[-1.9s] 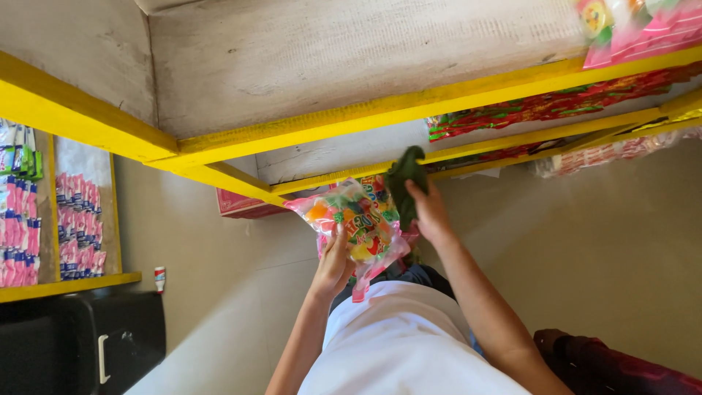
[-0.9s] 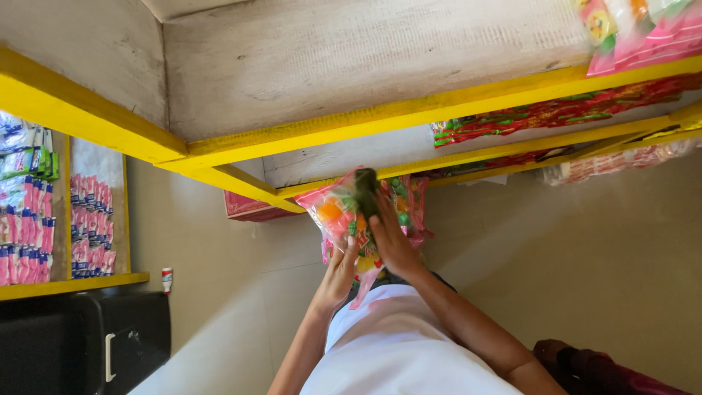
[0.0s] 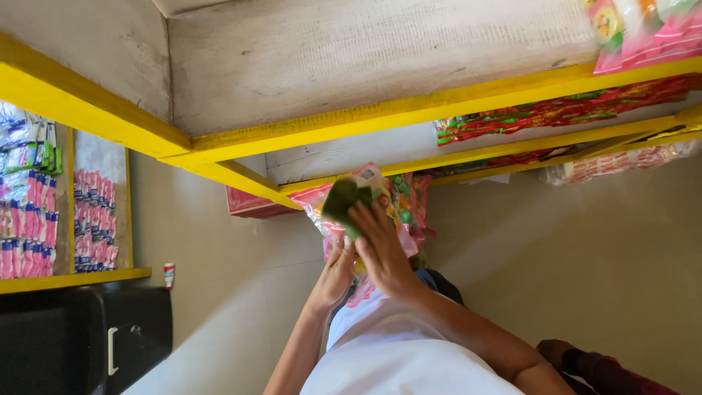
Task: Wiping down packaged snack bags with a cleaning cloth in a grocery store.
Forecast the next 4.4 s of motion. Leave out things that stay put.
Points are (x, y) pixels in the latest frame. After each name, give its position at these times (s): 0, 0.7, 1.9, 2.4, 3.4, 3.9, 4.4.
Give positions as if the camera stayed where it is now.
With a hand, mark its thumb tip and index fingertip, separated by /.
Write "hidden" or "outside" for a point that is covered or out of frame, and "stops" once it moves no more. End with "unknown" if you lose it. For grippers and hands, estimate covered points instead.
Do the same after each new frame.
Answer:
pink and clear jelly snack bag: (349, 225) (348, 225) (346, 224) (347, 219) (346, 226) (358, 229) (366, 231)
dark green cleaning cloth: (346, 203) (373, 181) (368, 194) (377, 203) (356, 197) (372, 184) (376, 196)
left hand: (345, 240)/(354, 224) (342, 231)/(350, 212) (344, 247)/(345, 233) (348, 232)/(355, 214) (353, 234)/(355, 220) (362, 247)/(363, 234) (370, 250)/(364, 233)
right hand: (361, 242)/(349, 214) (382, 205)/(377, 179) (378, 237)/(366, 205) (381, 240)/(382, 207) (368, 236)/(353, 207) (388, 207)/(373, 181) (392, 205)/(379, 189)

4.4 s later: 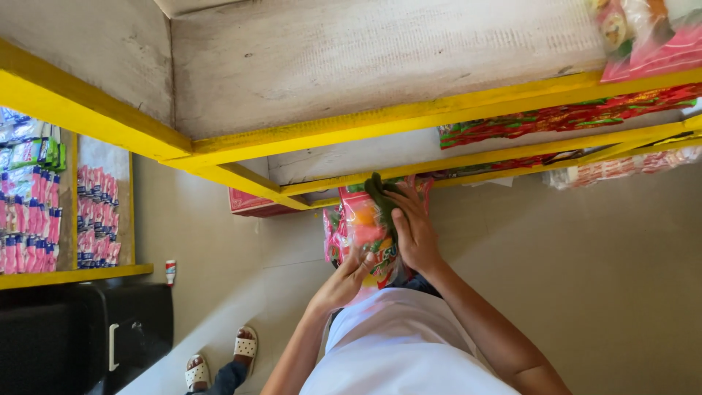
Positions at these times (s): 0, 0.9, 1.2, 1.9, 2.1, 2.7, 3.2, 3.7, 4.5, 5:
pink and clear jelly snack bag: (370, 236) (386, 250) (379, 257) (326, 259) (320, 256) (361, 246) (409, 228) (384, 263) (372, 239) (372, 234)
dark green cleaning cloth: (381, 201) (388, 218) (391, 222) (375, 233) (379, 229) (388, 223) (360, 236) (383, 223) (370, 184) (377, 195)
left hand: (374, 255)/(368, 237) (379, 278)/(385, 253) (399, 281)/(372, 217) (379, 238)/(375, 241) (382, 238)/(380, 241) (384, 245)/(383, 244) (378, 263)/(381, 250) (374, 248)/(383, 251) (355, 211)/(366, 213) (355, 207)/(367, 198)
right hand: (396, 210)/(383, 194) (412, 194)/(395, 218) (415, 197)/(396, 222) (395, 229)/(367, 210) (399, 232)/(381, 211) (415, 218)/(395, 207) (358, 242)/(359, 236) (379, 207)/(380, 202) (371, 214)/(368, 193) (379, 199)/(380, 182)

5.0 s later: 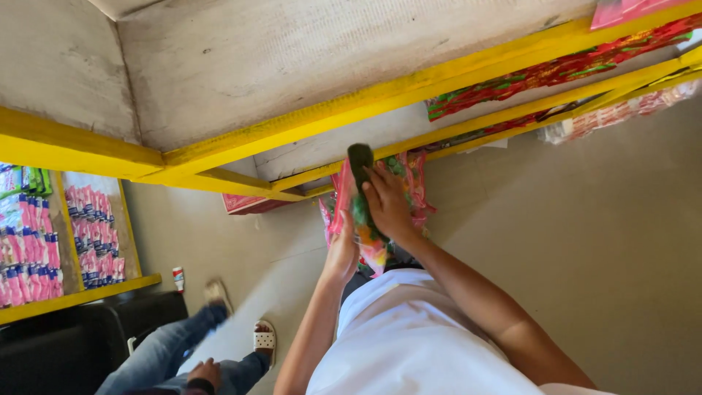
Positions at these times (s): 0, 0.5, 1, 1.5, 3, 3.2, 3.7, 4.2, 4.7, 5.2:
pink and clear jelly snack bag: (360, 222) (367, 217) (364, 220) (363, 214) (371, 249) (376, 248) (379, 248) (377, 243) (389, 211) (372, 244)
dark green cleaning cloth: (362, 181) (378, 197) (371, 194) (360, 207) (367, 216) (383, 222) (394, 209) (403, 199) (355, 234) (406, 174)
left hand: (339, 198)/(352, 185) (346, 196)/(344, 215) (352, 194)/(364, 200) (338, 213)/(351, 197) (370, 229)/(380, 239) (372, 231)/(382, 244) (367, 235)/(379, 249) (357, 245)/(371, 252) (372, 267)/(368, 222) (366, 249)/(370, 250)
right hand: (365, 185)/(364, 167) (368, 174)/(376, 165) (378, 177)/(376, 153) (359, 199)/(359, 189) (355, 210)/(353, 201) (368, 203)/(378, 198) (384, 187)/(389, 186) (396, 181)/(399, 175) (339, 230)/(359, 225) (419, 130)/(422, 157)

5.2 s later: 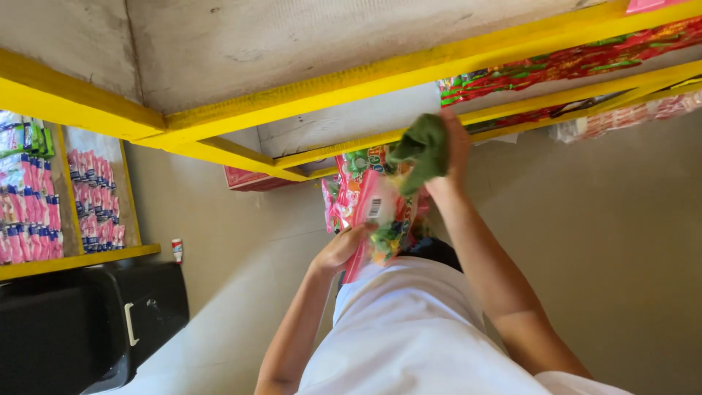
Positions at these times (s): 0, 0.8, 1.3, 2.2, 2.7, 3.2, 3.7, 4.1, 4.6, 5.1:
pink and clear jelly snack bag: (378, 225) (358, 207) (359, 209) (357, 199) (354, 195) (357, 198) (353, 199) (356, 206) (358, 199) (352, 206)
dark green cleaning cloth: (422, 151) (366, 168) (373, 179) (356, 181) (351, 191) (386, 177) (378, 173) (364, 167) (359, 175) (348, 177)
left hand: (373, 229)/(376, 230) (346, 202)/(376, 197) (345, 199)/(375, 194) (337, 198)/(367, 194) (319, 187)/(356, 180) (328, 205)/(356, 202) (331, 200)/(365, 195) (339, 208)/(370, 197) (338, 206)/(368, 197) (337, 208)/(364, 201)
right hand: (440, 106)/(440, 134) (374, 161)/(361, 146) (381, 175)/(372, 161) (356, 212)/(343, 193) (353, 217)/(341, 201) (398, 181)/(387, 167) (386, 171)/(376, 153) (372, 167)/(359, 147) (356, 204)/(351, 176) (354, 189)/(345, 166)

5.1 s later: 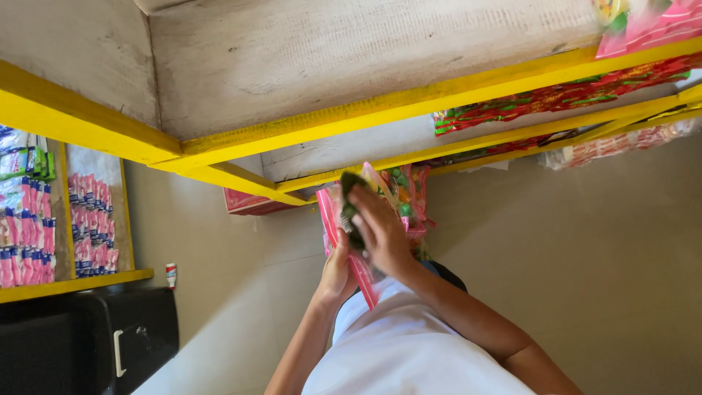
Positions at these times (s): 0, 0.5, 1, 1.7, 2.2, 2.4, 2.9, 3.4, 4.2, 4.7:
pink and clear jelly snack bag: (353, 230) (370, 222) (376, 226) (376, 244) (380, 237) (383, 236) (375, 244) (369, 252) (377, 248) (358, 258)
dark green cleaning cloth: (351, 203) (405, 206) (416, 188) (383, 239) (393, 231) (399, 230) (393, 236) (385, 242) (391, 254) (391, 249)
left hand: (339, 232)/(365, 226) (346, 238)/(373, 240) (348, 238)/(366, 259) (365, 267)/(377, 264) (383, 241)/(377, 242) (385, 237)/(383, 225) (386, 240)/(388, 237) (366, 252)/(364, 242) (374, 252)/(376, 239) (378, 263)/(387, 250)
right hand: (356, 215)/(348, 193) (403, 175)/(390, 181) (425, 166)/(416, 170) (375, 220)/(373, 215) (395, 203)/(391, 209) (404, 199)/(394, 209) (416, 218)/(394, 204) (387, 235)/(379, 225) (373, 238)/(385, 236) (398, 241)/(388, 232)

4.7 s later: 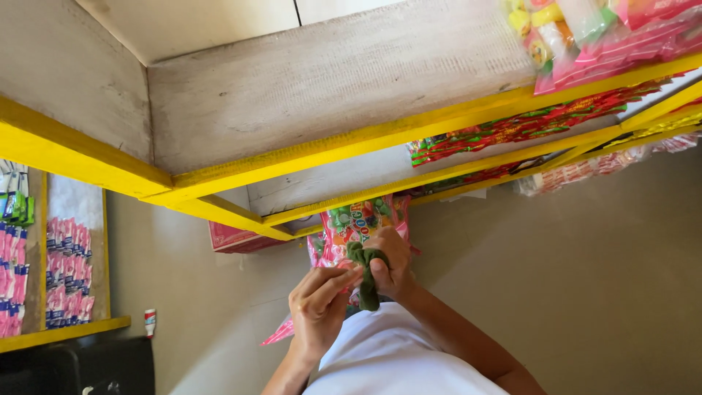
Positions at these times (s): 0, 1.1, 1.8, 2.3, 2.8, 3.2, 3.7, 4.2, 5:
pink and clear jelly snack bag: (335, 280) (341, 288) (359, 268) (356, 271) (370, 273) (361, 271) (369, 266) (371, 259) (361, 274)
dark green cleaning cloth: (365, 270) (377, 280) (379, 254) (371, 257) (377, 243) (357, 255) (385, 248) (394, 240) (349, 255)
left hand: (354, 284)/(361, 269) (363, 298)/(370, 286) (333, 299)/(339, 280) (357, 288)/(356, 262) (363, 268)/(367, 259) (347, 271)/(347, 275) (358, 274)/(362, 266) (349, 279)/(355, 266) (353, 270)/(363, 245)
right hand: (371, 261)/(363, 254) (376, 261)/(372, 261) (358, 240)/(376, 244) (343, 255)/(363, 249) (360, 241)/(377, 240) (356, 260)/(351, 242) (376, 235)/(376, 223) (385, 215)/(389, 221) (329, 264)/(348, 250)

